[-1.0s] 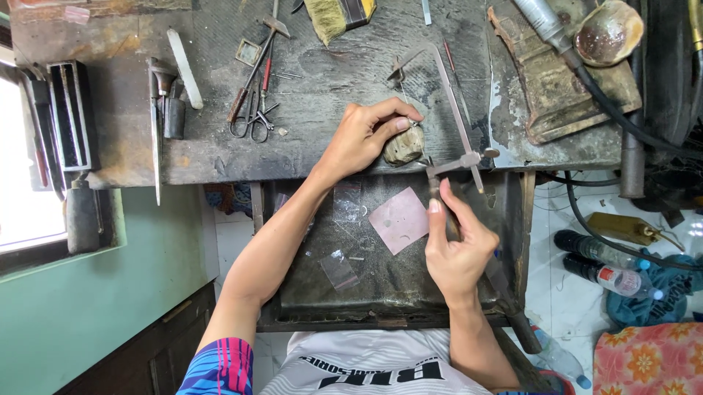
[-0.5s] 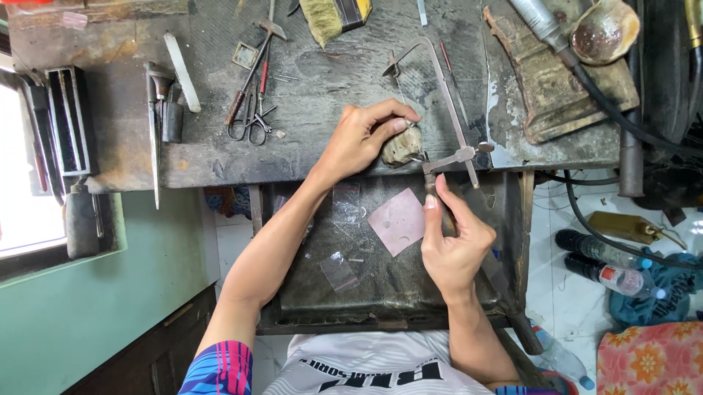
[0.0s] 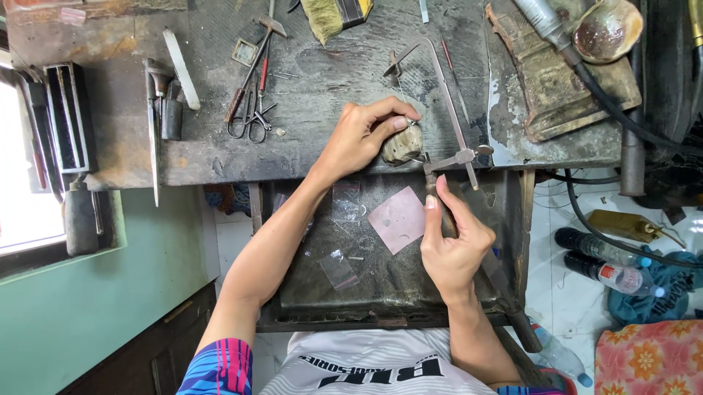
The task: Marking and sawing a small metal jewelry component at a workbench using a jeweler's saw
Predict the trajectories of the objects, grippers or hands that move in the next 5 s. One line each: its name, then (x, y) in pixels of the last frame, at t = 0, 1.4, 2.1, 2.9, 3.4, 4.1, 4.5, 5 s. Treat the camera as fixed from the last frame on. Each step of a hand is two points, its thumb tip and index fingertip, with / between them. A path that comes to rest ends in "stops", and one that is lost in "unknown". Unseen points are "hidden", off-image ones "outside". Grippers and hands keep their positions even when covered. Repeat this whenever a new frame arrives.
jeweler's saw: (455, 127) (437, 132) (454, 127) (448, 128) (444, 129) (445, 128) (458, 129) (408, 294)
left hand: (408, 120)/(418, 117) (406, 116)/(419, 100) (403, 121)/(409, 105) (403, 131)/(397, 121) (404, 126)/(403, 112) (403, 126)/(407, 115) (404, 132)/(407, 114) (382, 362)/(386, 370)
right hand: (437, 196)/(438, 180) (438, 188)/(433, 170) (442, 191)/(438, 169) (429, 186)/(432, 164) (427, 186)/(430, 164) (428, 185)/(431, 164) (439, 192)/(442, 168) (409, 338)/(388, 310)

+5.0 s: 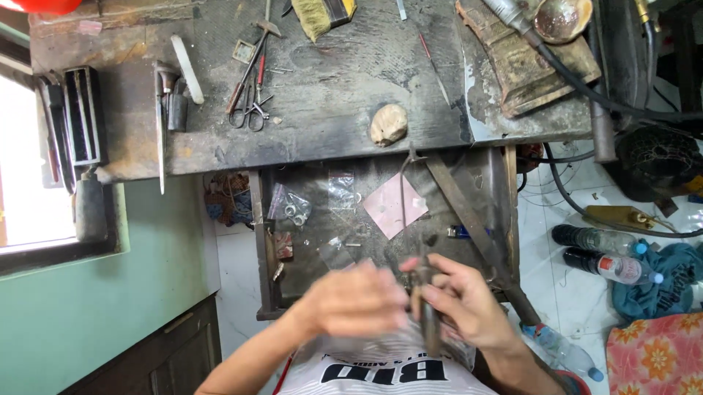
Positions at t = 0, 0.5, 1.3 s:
jeweler's saw: (420, 252) (355, 199) (353, 184)
left hand: (396, 320)/(401, 320) (271, 281)/(285, 294) (296, 265)/(284, 282)
right hand: (421, 292)/(401, 270) (400, 158)/(384, 180) (398, 177)/(388, 180)

